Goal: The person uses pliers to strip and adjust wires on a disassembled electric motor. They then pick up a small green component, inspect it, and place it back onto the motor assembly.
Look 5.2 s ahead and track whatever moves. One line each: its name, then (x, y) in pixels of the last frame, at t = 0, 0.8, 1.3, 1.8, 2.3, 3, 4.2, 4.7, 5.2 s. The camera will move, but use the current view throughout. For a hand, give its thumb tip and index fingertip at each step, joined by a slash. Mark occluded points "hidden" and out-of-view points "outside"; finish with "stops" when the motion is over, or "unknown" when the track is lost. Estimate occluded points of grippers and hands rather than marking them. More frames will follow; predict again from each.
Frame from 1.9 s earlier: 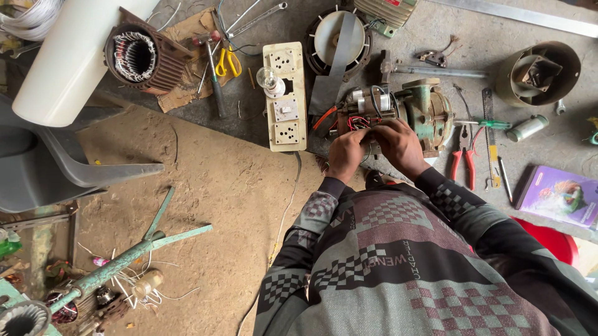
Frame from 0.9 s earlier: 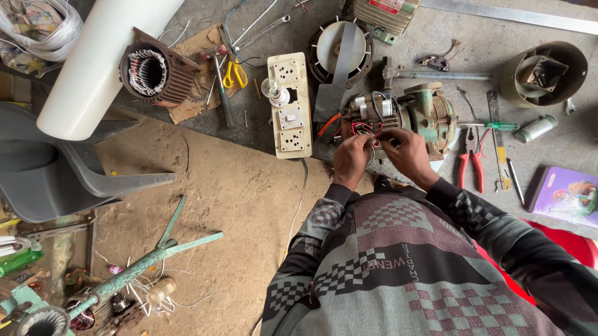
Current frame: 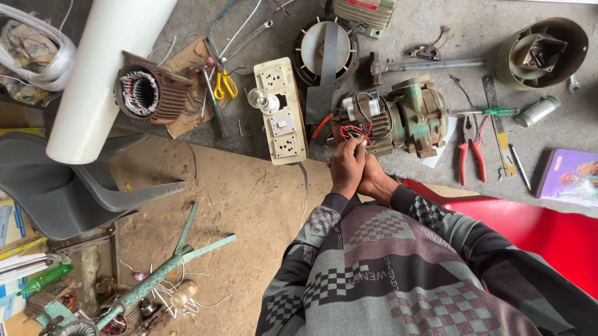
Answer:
left hand: (363, 143)/(362, 139) (360, 145)/(358, 140) (356, 149)/(355, 141) (355, 148)/(352, 141) (356, 146)/(352, 139) stops
right hand: (355, 146)/(339, 152) (356, 161)/(351, 163) (363, 144)/(362, 138) (366, 143)/(361, 145) (360, 149)/(360, 141) (357, 140)/(358, 133) (353, 146)/(354, 137) stops

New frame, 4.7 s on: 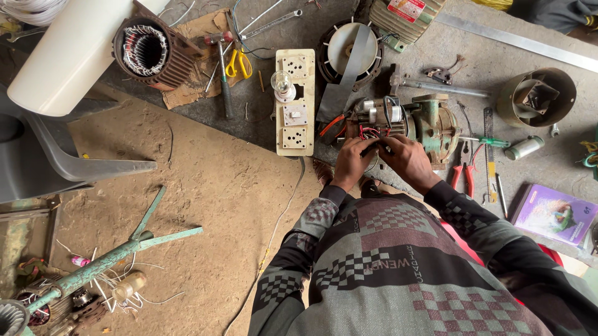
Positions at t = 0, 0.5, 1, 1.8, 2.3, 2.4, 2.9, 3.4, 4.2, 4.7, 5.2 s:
red-handled combination pliers: (463, 169) (463, 169) (463, 169) (463, 169) (463, 169) (463, 169) (463, 169) (476, 170) (438, 165) (389, 137) (388, 151)
left hand: (376, 151)/(375, 138) (375, 148)/(375, 138) (375, 148)/(375, 138) (373, 151)/(375, 138) (375, 147)/(378, 138) (382, 147)/(378, 139) (381, 145)/(383, 138) (392, 150)/(387, 145) (388, 149)/(387, 143) (377, 153)/(368, 144) (374, 152)/(363, 139)
right hand: (379, 150)/(380, 140) (377, 150)/(381, 140) (379, 149)/(381, 139) (379, 146)/(382, 140) (376, 154)/(383, 150) (382, 155)/(387, 150) (464, 155)/(469, 153) (457, 183)/(475, 173) (457, 179)/(442, 169) (418, 156)/(395, 141) (406, 161)/(406, 154)

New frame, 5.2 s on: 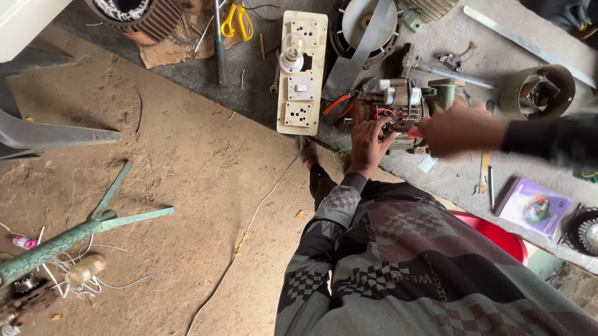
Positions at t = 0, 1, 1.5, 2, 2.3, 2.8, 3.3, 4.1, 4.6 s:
red-handled combination pliers: (416, 130) (461, 104) outside (499, 78) (432, 81) (427, 77) (401, 73) (412, 89) (400, 91)
left hand: (399, 130)/(390, 115) (403, 126)/(392, 118) (416, 119)/(414, 98) (412, 110)/(415, 86) (409, 109)/(412, 85) (404, 105)/(411, 79) (419, 104)/(411, 82) (417, 111)/(414, 83) (409, 109)/(410, 84)
right hand: (438, 142)/(437, 134) (472, 138)/(445, 120) (484, 152)/(461, 127) (442, 138)/(437, 113) (434, 138)/(434, 126) (444, 141)/(434, 117) (433, 132)/(410, 108) (437, 137)/(418, 113) (432, 134)/(414, 110)

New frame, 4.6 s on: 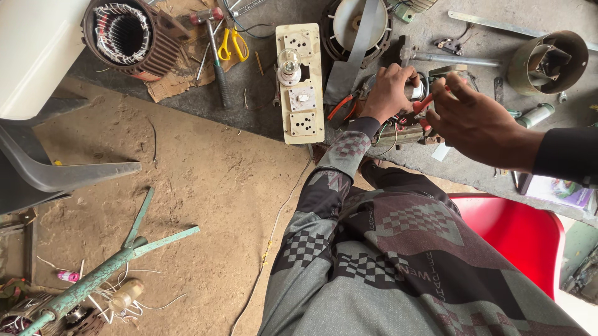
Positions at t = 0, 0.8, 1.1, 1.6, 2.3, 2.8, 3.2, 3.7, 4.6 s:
red-handled combination pliers: (419, 113) (424, 113) (419, 112) (413, 112) (434, 115) (417, 113) (418, 113) (432, 113) (430, 108)
left hand: (420, 104)/(418, 80) (412, 105)/(414, 79) (421, 103)/(417, 81) (422, 99)/(416, 80) (410, 111)/(410, 81) (423, 102)/(417, 82) (423, 103)/(417, 79) (415, 109)/(413, 82) (413, 125)/(396, 102)
right hand: (449, 129)/(427, 107) (457, 134)/(440, 110) (450, 131)/(426, 105) (450, 117)/(429, 104) (460, 133)/(443, 116) (457, 120)/(424, 105) (451, 123)/(437, 112) (460, 131)/(436, 116) (470, 102)/(454, 96)

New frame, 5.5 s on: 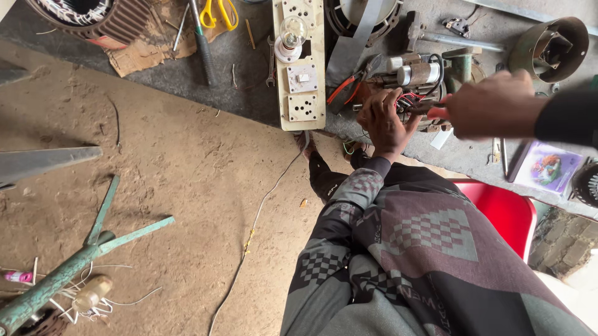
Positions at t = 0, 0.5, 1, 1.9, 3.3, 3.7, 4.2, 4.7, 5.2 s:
red-handled combination pliers: (434, 109) (463, 91) (458, 99) (450, 105) (437, 108) (453, 100) stops
right hand: (462, 122)/(477, 118) (515, 105)/(472, 87) (505, 99)/(466, 87) (487, 125)/(492, 115) (466, 111)/(455, 110) (495, 115)/(476, 98) (502, 94)/(461, 90) (501, 90)/(472, 86) (483, 120)/(492, 104)

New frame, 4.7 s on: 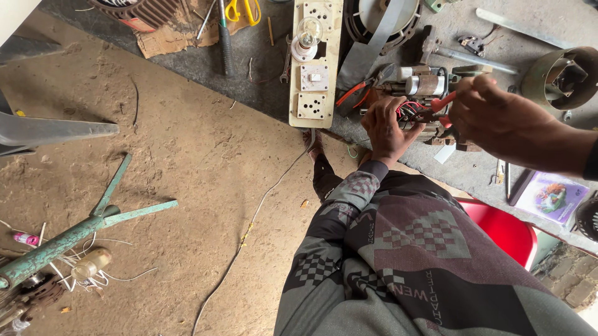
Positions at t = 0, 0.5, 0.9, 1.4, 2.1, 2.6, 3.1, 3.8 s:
red-handled combination pliers: (439, 110) (443, 114) (446, 110) (442, 114) (435, 119) (438, 115) (497, 170) (503, 181)
bunch of red and black motor wires: (409, 111) (411, 111) (409, 111) (406, 111) (407, 110) (403, 110) (412, 105) (425, 109)
left hand: (424, 121)/(402, 96) (423, 121)/(403, 97) (422, 119)/(402, 92) (409, 129)/(395, 121) (411, 126)/(396, 122) (407, 125)/(391, 120) (403, 88)/(399, 82) (421, 100)/(419, 97)
right hand: (490, 106)/(462, 99) (473, 134)/(484, 120) (469, 125)/(441, 116) (480, 132)/(467, 114) (462, 137)/(469, 123) (454, 131)/(444, 126) (488, 186)/(483, 173) (497, 197)/(496, 183)

